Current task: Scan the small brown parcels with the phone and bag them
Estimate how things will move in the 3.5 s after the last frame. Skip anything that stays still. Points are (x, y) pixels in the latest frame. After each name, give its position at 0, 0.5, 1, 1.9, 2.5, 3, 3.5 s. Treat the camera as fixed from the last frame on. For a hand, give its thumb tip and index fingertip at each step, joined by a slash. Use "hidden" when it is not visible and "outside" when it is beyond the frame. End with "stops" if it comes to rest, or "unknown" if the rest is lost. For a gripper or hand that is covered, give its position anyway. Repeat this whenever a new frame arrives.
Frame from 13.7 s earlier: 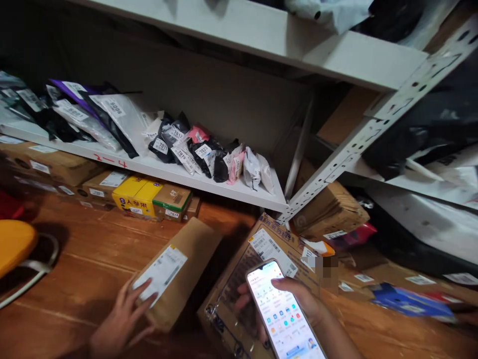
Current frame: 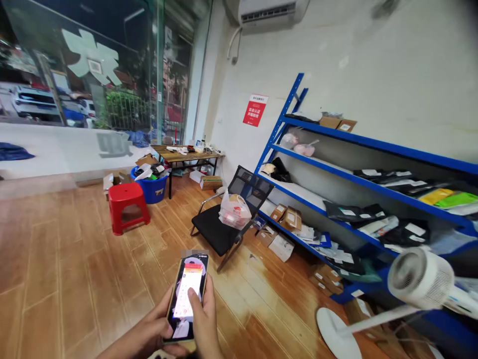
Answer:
smartphone: (187, 295) (199, 203) (197, 176) (205, 161) stops
left hand: (168, 331)/(178, 282) (193, 205)/(194, 203) (192, 177)/(190, 179) (202, 159)/(204, 164) stops
right hand: (194, 287)/(200, 271) (204, 199)/(204, 196) (194, 171)/(198, 172) (209, 159)/(208, 160) (209, 158)/(209, 161) (208, 161)/(209, 160) (207, 162)/(209, 161)

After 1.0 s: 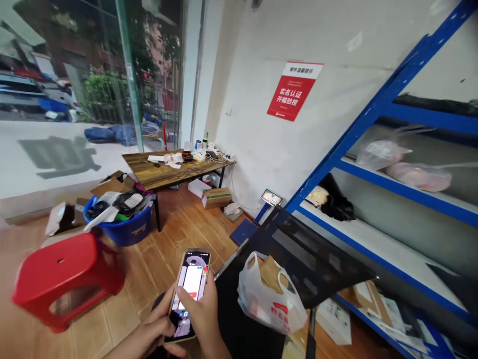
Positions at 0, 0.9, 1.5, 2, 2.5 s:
smartphone: (189, 294) (211, 215) (216, 218) stops
left hand: (170, 330)/(173, 280) (203, 215)/(207, 211) (208, 219)/(213, 213) (209, 215)/(210, 209) (208, 217)/(214, 211)
right hand: (180, 286)/(192, 270) (218, 211)/(216, 210) (219, 211)/(220, 212) (218, 220)/(218, 211) (215, 225)/(219, 211)

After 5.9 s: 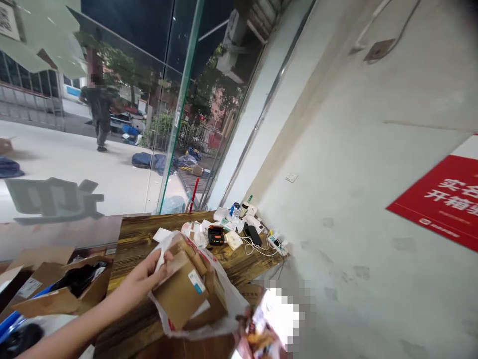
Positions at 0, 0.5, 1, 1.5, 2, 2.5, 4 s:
smartphone: hidden (243, 236) (231, 218) (220, 203) (215, 242) (234, 270) (185, 295)
white plastic bag with red print, holding parcels: (205, 294) (187, 248) (182, 228) stops
small brown parcel with blue-white sticker: (180, 289) (175, 259) (177, 221) (177, 204) (174, 253) (171, 309) (167, 291)
left hand: (172, 266)/(171, 265) (170, 275)/(188, 242) (159, 234)/(162, 209) (171, 216)/(164, 195) unknown

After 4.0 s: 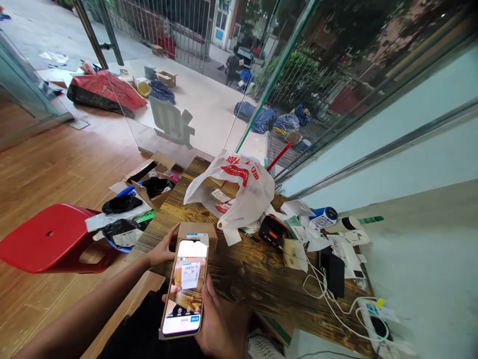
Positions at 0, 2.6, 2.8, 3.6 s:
smartphone: (186, 285) hidden (247, 286) (237, 291)
small brown parcel with blue-white sticker: (198, 239) (281, 266) stops
small brown parcel with white label: hidden hidden (211, 191) (175, 244)
left hand: (184, 253)/(181, 221) (218, 184)/(205, 171) (217, 197)/(204, 180) (168, 268)/(161, 247)

